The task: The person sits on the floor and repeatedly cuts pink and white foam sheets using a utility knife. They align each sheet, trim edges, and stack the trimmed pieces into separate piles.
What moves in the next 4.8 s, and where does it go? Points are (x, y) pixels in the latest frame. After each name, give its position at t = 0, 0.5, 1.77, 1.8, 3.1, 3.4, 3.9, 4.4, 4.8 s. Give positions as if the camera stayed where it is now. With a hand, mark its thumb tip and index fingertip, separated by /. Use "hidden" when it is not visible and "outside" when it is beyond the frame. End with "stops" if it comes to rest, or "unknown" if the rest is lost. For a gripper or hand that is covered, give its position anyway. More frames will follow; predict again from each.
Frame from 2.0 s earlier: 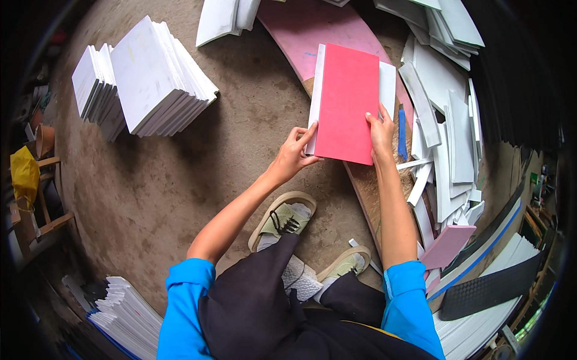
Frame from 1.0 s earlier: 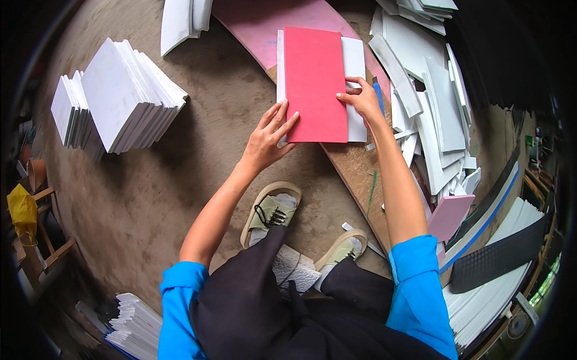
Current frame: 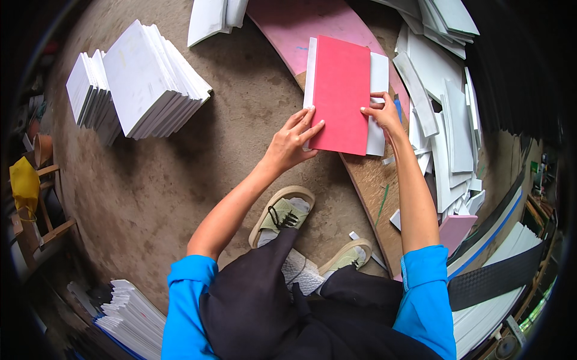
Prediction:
blue utility knife: (398, 110) (398, 110) (398, 110) (398, 110) (383, 73) (372, 71) (368, 132) (359, 176) (386, 75)
left hand: (314, 150)/(327, 124) (326, 156)/(324, 123) (349, 157)/(358, 111) (352, 159)/(358, 112) (348, 135)/(352, 79) unknown
right hand: (361, 111)/(370, 98) (360, 112)/(369, 97) (353, 109)/(362, 96) (352, 110)/(361, 97) (376, 72)/(379, 79) (368, 66)/(370, 68) (366, 128)/(366, 128) (359, 176)/(359, 176) (378, 80)/(382, 86)

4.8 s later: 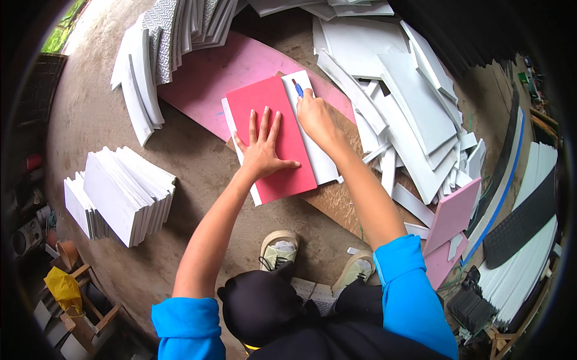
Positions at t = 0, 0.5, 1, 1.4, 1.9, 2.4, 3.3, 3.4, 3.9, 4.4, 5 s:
red rectangular foam template: (270, 139) (270, 139) (270, 139) (270, 139) (270, 139) (270, 139) (262, 137) (273, 146) (273, 167) (279, 128) (276, 133)
white foam sheet: (238, 151) (238, 151) (238, 151) (238, 151) (238, 151) (238, 151) (274, 105) (280, 118) (278, 120) (301, 107) (299, 109)
blue utility knife: (302, 95) (294, 103) (327, 203) (330, 151) (316, 141) (318, 154) (319, 138) (331, 137) (363, 107) (312, 130) (311, 129)
white foam offcut strip: hidden hidden (310, 125) (308, 124) (296, 106) (354, 107) stops
right hand: (301, 102)/(309, 104) (287, 99)/(290, 106) (324, 200)/(329, 201) (320, 146)/(334, 142) (307, 147)/(319, 137) (309, 153)/(318, 148) (294, 151)/(315, 135) (308, 153)/(328, 129) (339, 120)/(357, 75) (295, 133)/(312, 121) (292, 136)/(311, 120)

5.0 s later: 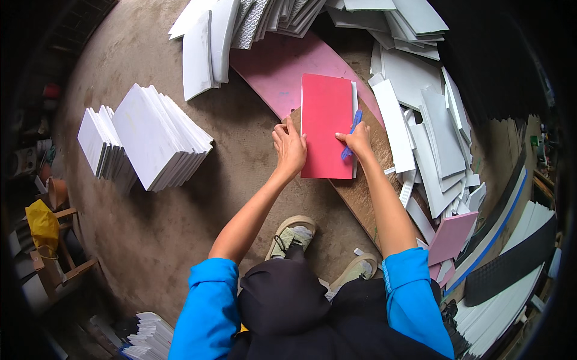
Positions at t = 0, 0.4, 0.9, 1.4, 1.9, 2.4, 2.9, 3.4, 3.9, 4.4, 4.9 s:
white foam sheet: (354, 112) (352, 108) (352, 105) (353, 112) (353, 108) (360, 127) stops
blue utility knife: (352, 133) (351, 135) (349, 133) (351, 133) (354, 133) (360, 119) (356, 100) (349, 175) (360, 182) (346, 103) (347, 196)
left hand: (306, 137)/(287, 119) (327, 125)/(311, 97) (321, 131)/(310, 104) (301, 180)/(299, 165) (306, 169)/(303, 151) (332, 138)/(338, 114) (338, 141)/(341, 115) (332, 138)/(338, 113) (329, 138)/(332, 112) (333, 142)/(335, 114) (336, 138)/(339, 112)
right hand: (334, 135)/(353, 126) (331, 136)/(351, 128) (332, 135)/(350, 127) (334, 134)/(353, 127) (337, 133)/(354, 127) (351, 115)/(362, 117) (343, 91)/(351, 99) (348, 164)/(350, 166) (357, 170)/(355, 180) (344, 92)/(346, 95) (345, 186)/(347, 188)

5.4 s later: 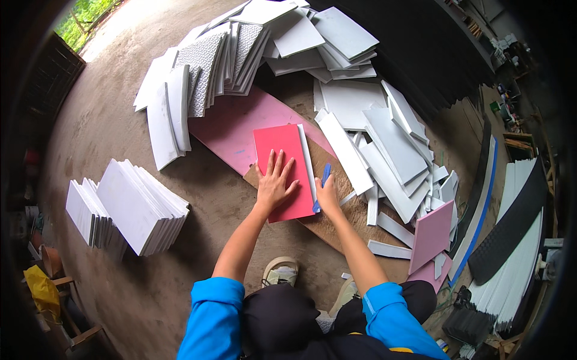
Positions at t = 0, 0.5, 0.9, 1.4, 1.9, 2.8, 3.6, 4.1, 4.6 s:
red rectangular foam template: (284, 173) (282, 171) (257, 168) stops
white foam sheet: (308, 164) (307, 165) (334, 152) (396, 202) (367, 210) (390, 200) (377, 194) (389, 172) (277, 129)
blue utility knife: (322, 187) (323, 177) (361, 152) (418, 186) (407, 186) (403, 200) (373, 186) (399, 179) (392, 142)
left hand: (298, 181)/(292, 158) (307, 183)/(289, 156) (289, 157)/(271, 131) (380, 123)/(369, 98) (362, 152)/(357, 134) (388, 167)/(387, 155) (373, 168)/(376, 156) (354, 119)/(341, 103) (231, 171)/(229, 150)
right hand: (317, 175)/(326, 175) (309, 174)/(314, 172) (343, 151)/(354, 142) (407, 176)/(415, 172) (398, 192)/(396, 182) (402, 201)/(396, 200) (373, 180)/(368, 186) (399, 166)/(391, 181) (385, 156)/(394, 141)

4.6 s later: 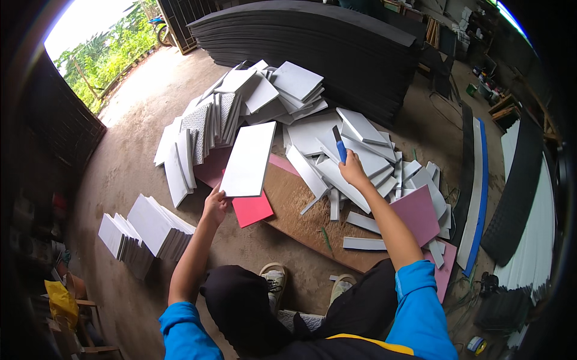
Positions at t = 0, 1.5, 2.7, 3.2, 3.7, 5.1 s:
white foam sheet: (250, 160) (154, 223) stops
blue utility knife: (342, 150) (295, 197) (295, 197) (295, 197) (295, 197) (305, 187)
wide white foam sheet: (361, 157) (361, 157) (361, 157) (361, 157) (314, 158) (262, 210)
long narrow white foam strip: hidden hidden (340, 160) (357, 129) (376, 189) hidden
left hand: (224, 192)/(223, 180) (177, 246)/(153, 244) (335, 186)/(336, 176) (335, 174)/(334, 168) (293, 161)/(292, 159) (232, 214)/(227, 207)
right hand: (339, 163)/(346, 150) (184, 235)/(176, 213) (358, 185)/(360, 172) (384, 148)/(384, 142) (331, 197)/(327, 181) (317, 200)/(305, 189)

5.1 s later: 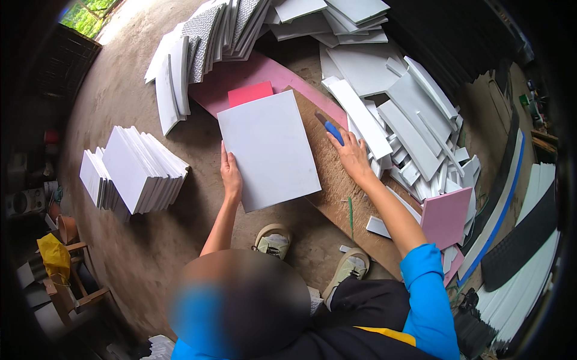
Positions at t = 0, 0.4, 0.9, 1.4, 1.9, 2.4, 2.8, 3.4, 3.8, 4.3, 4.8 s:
red rectangular foam template: (251, 95) (251, 95) (229, 119) (264, 123) (269, 131) (277, 135) stops
blue utility knife: (332, 131) (358, 114) (330, 120) (345, 129) (342, 139) stops
wide white foam sheet: (269, 150) (300, 137) (297, 132) (316, 133) (319, 126) (325, 122) stops
left hand: (227, 153)/(222, 141) (262, 132)/(252, 121) (227, 134)/(213, 122) (253, 139)/(245, 122) (274, 182)/(253, 139) (281, 188)/(268, 149) (279, 183)/(269, 150) (280, 186)/(274, 155) (277, 186)/(269, 160) stops
right hand: (343, 150)/(330, 133) (363, 136)/(355, 117) (337, 144)/(333, 124) (349, 152)/(348, 131) (312, 143)/(316, 129) (314, 153)/(316, 136) (315, 151)/(318, 135) (315, 151)/(318, 135) (314, 150)/(317, 134) (314, 151)/(317, 134) (311, 142)/(318, 135)

